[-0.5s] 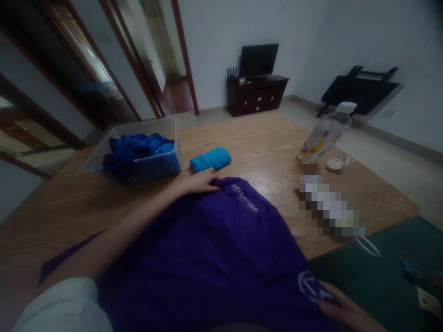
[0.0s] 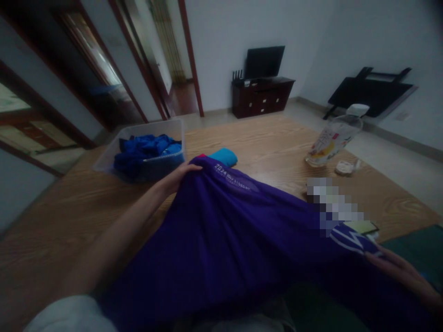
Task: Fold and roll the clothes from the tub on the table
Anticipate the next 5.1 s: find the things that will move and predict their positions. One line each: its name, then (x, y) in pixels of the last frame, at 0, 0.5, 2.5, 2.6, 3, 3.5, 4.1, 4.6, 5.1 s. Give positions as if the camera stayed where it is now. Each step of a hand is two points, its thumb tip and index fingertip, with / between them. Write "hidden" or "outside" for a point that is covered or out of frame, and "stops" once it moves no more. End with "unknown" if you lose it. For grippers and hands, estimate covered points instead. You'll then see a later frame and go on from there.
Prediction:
purple sports T-shirt: (225, 244) (209, 241) (196, 253) (202, 249) (190, 270) (198, 261) (195, 264) (197, 258) (199, 259)
left hand: (205, 169)/(208, 166) (132, 201)/(131, 193) (66, 256)/(57, 249) unknown

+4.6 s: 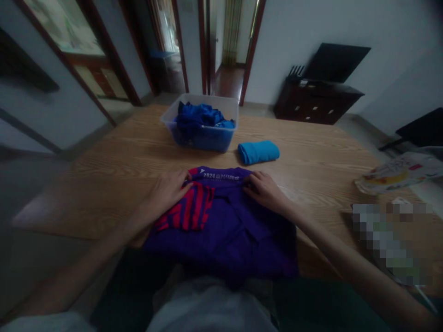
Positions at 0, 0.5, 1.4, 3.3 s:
purple sports T-shirt: (223, 224) (224, 226) (225, 225) (232, 216)
left hand: (193, 181)/(190, 180) (200, 187)/(200, 182) (193, 186)/(190, 178) (225, 147)/(227, 141)
right hand: (247, 186)/(245, 185) (245, 188)/(246, 189) (253, 187)/(258, 183) (284, 168)/(282, 160)

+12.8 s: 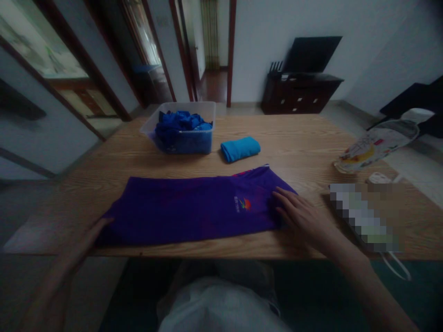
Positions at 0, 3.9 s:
left hand: (114, 216)/(116, 217) (128, 196)/(130, 194)
right hand: (281, 210)/(271, 195) (271, 175)/(267, 174)

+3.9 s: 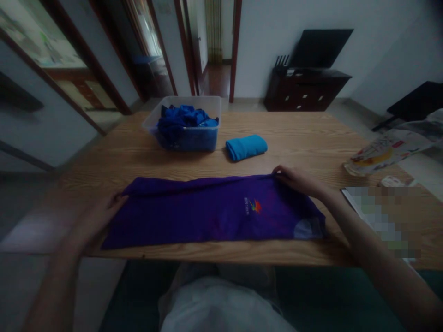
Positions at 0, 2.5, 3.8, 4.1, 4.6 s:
purple sports T-shirt: (211, 210) (233, 211) (248, 206) (263, 202) (262, 208)
left hand: (130, 195)/(132, 192) (194, 194)/(191, 179) (230, 239)/(234, 238) (268, 239)/(274, 241) (249, 255)/(260, 241)
right hand: (278, 176)/(274, 175) (262, 208)/(244, 195) (258, 172)/(252, 170) (274, 169)/(273, 171) (279, 186)/(278, 172)

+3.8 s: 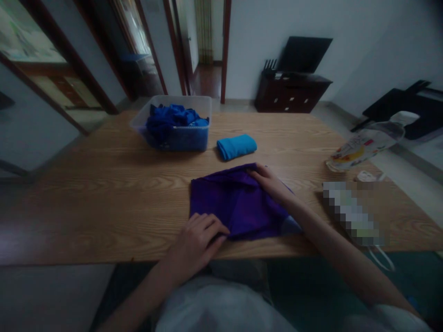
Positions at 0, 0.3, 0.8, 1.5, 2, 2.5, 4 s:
purple sports T-shirt: (239, 203) (253, 199) (252, 204) (257, 206) (256, 205) (249, 204) (235, 209)
left hand: (222, 236)/(226, 235) (258, 234)/(263, 235) (240, 250)/(250, 236) (224, 238)/(239, 240) (216, 190)/(213, 180) (212, 176)/(209, 176) (203, 213)/(197, 189)
right hand: (247, 170)/(243, 168) (263, 167)/(263, 169) (268, 183)/(267, 170) (279, 181)/(281, 178) (280, 180)/(281, 175) (273, 188)/(279, 178) (240, 188)/(239, 167)

